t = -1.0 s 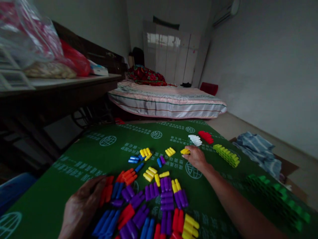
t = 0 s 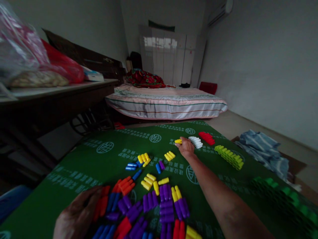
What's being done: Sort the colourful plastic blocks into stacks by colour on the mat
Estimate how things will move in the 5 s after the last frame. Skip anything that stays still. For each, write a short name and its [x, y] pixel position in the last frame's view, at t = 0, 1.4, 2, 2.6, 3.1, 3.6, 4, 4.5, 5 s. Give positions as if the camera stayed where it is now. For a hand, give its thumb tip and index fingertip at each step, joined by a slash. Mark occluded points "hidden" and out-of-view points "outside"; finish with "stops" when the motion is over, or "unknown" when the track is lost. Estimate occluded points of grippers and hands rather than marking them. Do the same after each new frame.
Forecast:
yellow single-peg block: [163, 181] [163, 182] [185, 163] [181, 145] stops
yellow single-peg block: [140, 159] [140, 159] [140, 159] [140, 159] [140, 159] [140, 159] [175, 160] [189, 160] [183, 150]
right hand: [177, 144]/[180, 139] [164, 184]/[160, 183] [184, 167]/[184, 163] [181, 147]/[183, 142] [178, 146]/[181, 143] [143, 169]/[151, 164] [177, 166]/[173, 159] [189, 164]/[190, 159] [182, 151]/[185, 149]

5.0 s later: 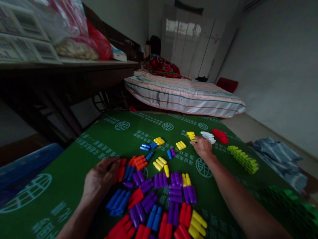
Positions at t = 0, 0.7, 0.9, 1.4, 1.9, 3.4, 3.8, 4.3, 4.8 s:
yellow single-peg block: [166, 171] [166, 171] [166, 171] [164, 167] [196, 146] [195, 142] stops
yellow three-peg block: [159, 141] [159, 141] [159, 141] [159, 141] [159, 141] [159, 141] [159, 141] [155, 141] [197, 150]
right hand: [192, 142]/[194, 141] [192, 141]/[194, 138] [189, 145]/[190, 143] [165, 169]/[166, 171] [197, 147]/[197, 147] [190, 174]/[185, 170] [181, 166]/[177, 163] [159, 143]/[155, 143] [199, 148]/[199, 151]

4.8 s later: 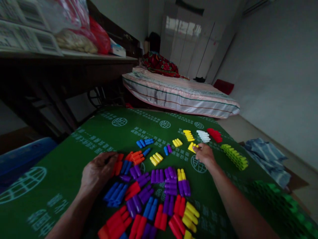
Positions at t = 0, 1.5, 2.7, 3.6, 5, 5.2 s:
yellow two-peg block: [181, 175] [181, 175] [187, 166] hidden hidden hidden
right hand: [194, 146]/[195, 149] [189, 144]/[193, 138] [185, 162]/[188, 164] unknown

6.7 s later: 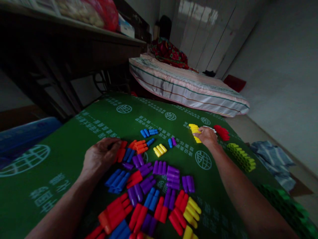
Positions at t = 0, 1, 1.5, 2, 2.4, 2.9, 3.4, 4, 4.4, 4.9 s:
yellow three-peg block: [192, 212] [192, 212] [192, 212] [192, 212] [197, 212] [204, 206] [206, 220] stops
yellow two-peg block: [190, 234] [190, 234] [190, 234] [190, 234] [190, 234] [190, 234] outside outside outside [176, 193]
orange two-peg block: hidden hidden outside outside outside outside outside outside outside [167, 186]
left hand: [119, 144]/[120, 142] [119, 143]/[120, 142] [122, 145]/[124, 144] [122, 146]/[126, 144] [123, 145]/[126, 143] [122, 145]/[126, 143] [122, 145]/[126, 143] [120, 144]/[123, 142] [119, 143]/[122, 142] [129, 143]/[132, 144]
right hand: [194, 134]/[198, 131] [202, 146]/[201, 141] unknown

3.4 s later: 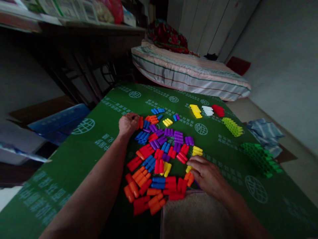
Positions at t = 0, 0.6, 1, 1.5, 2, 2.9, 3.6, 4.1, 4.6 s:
yellow three-peg block: [197, 151] [197, 151] [197, 151] [197, 151] [197, 151] [197, 151] [195, 148] [197, 143] [199, 114]
yellow two-peg block: [189, 169] [194, 171] [197, 167] [178, 140] [164, 132] [182, 130] [184, 128] stops
orange two-peg block: [189, 179] [187, 177] [189, 165] [172, 136] [159, 129] [153, 120] [155, 127] stops
left hand: [138, 117]/[140, 118] [137, 116]/[137, 117] [136, 115]/[137, 116] [144, 113]/[145, 115] [161, 124]/[162, 123] [154, 116]/[153, 117] [135, 114]/[135, 114] stops
right hand: [194, 170]/[183, 166] [198, 171]/[191, 172] [199, 166]/[198, 166] [179, 138]/[181, 139] [164, 130]/[167, 130] [183, 128]/[183, 128] [194, 156]/[193, 149] [198, 150]/[194, 145] [198, 118]/[198, 115]

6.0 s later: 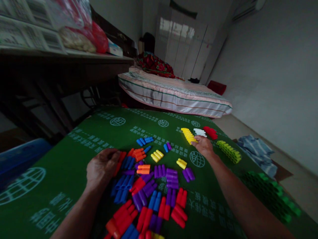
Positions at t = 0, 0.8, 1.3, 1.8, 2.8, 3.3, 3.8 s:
yellow three-peg block: [157, 156] [157, 156] [157, 156] [157, 156] [161, 156] [183, 143] [201, 133]

